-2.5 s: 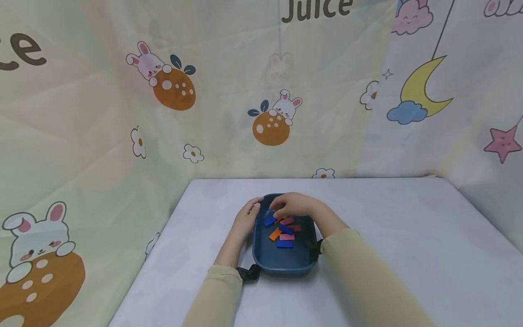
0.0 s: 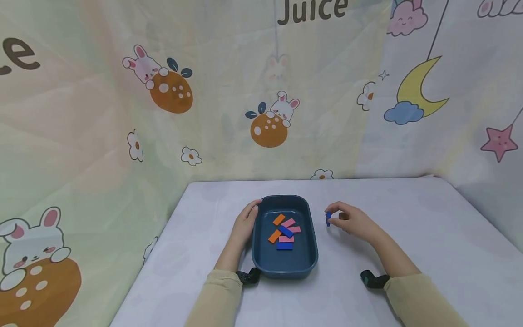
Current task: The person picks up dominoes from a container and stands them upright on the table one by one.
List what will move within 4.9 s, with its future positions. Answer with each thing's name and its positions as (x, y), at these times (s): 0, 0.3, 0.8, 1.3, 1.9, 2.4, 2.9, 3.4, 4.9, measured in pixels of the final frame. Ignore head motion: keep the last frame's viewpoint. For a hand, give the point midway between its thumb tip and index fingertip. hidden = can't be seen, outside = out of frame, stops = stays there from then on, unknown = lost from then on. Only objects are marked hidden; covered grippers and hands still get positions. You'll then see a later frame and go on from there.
right hand: (329, 217) (332, 221) (333, 224) (332, 222) (318, 204) (282, 205) (282, 207) (271, 200) (272, 226)

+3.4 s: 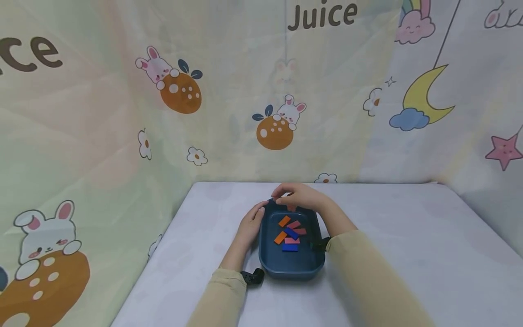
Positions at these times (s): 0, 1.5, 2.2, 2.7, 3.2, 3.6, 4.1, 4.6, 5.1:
orange domino: (284, 221) (278, 222) (275, 207) (297, 191) (338, 205) (349, 222) (350, 226) stops
right hand: (277, 201) (277, 227) (276, 210) (297, 192) (340, 204) (352, 221) stops

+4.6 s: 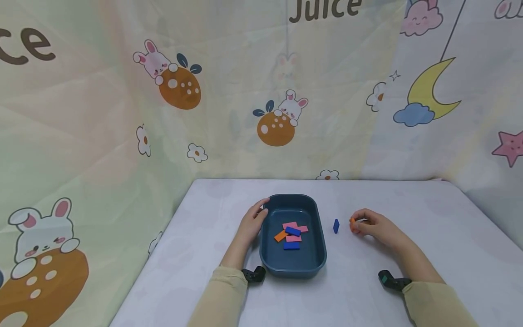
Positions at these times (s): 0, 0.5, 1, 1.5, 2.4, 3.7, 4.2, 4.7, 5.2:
orange domino: (280, 236) (280, 236) (280, 236) (280, 236) (280, 236) (277, 237) (277, 237) (273, 224) (274, 211)
right hand: (355, 222) (356, 222) (357, 218) (338, 202) (279, 210) (276, 241) (277, 241) (274, 228) (275, 212)

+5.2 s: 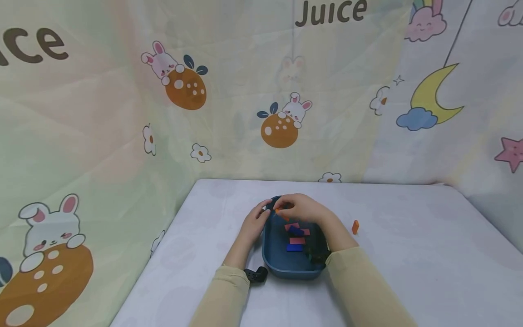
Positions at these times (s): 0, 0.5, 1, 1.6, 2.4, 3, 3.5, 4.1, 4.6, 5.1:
orange domino: (277, 212) (306, 203) (357, 211) (367, 223) stops
right hand: (278, 213) (306, 201) (360, 206) (371, 219) (372, 224) (372, 206) (330, 197) (289, 203) (285, 225) (288, 230)

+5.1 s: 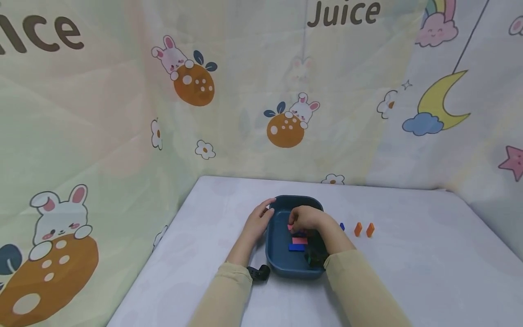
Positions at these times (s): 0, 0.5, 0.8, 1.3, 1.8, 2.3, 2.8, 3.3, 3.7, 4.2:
blue domino: (297, 231) (296, 228) (291, 216) (294, 211) (313, 213) (343, 226) (348, 241) (347, 245) stops
right hand: (292, 230) (291, 225) (291, 219) (293, 212) (313, 210) (344, 226) (350, 239) (349, 243) stops

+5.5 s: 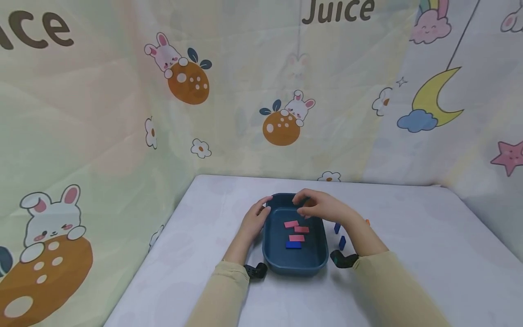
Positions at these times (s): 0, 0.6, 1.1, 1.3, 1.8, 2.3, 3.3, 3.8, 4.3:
pink domino: (291, 223) (291, 223) (288, 224) (288, 224) (289, 222) (286, 216) (300, 203) (329, 211) (355, 231)
right hand: (298, 208) (283, 215) (284, 226) (286, 226) (287, 224) (285, 217) (299, 199) (331, 209) (358, 230)

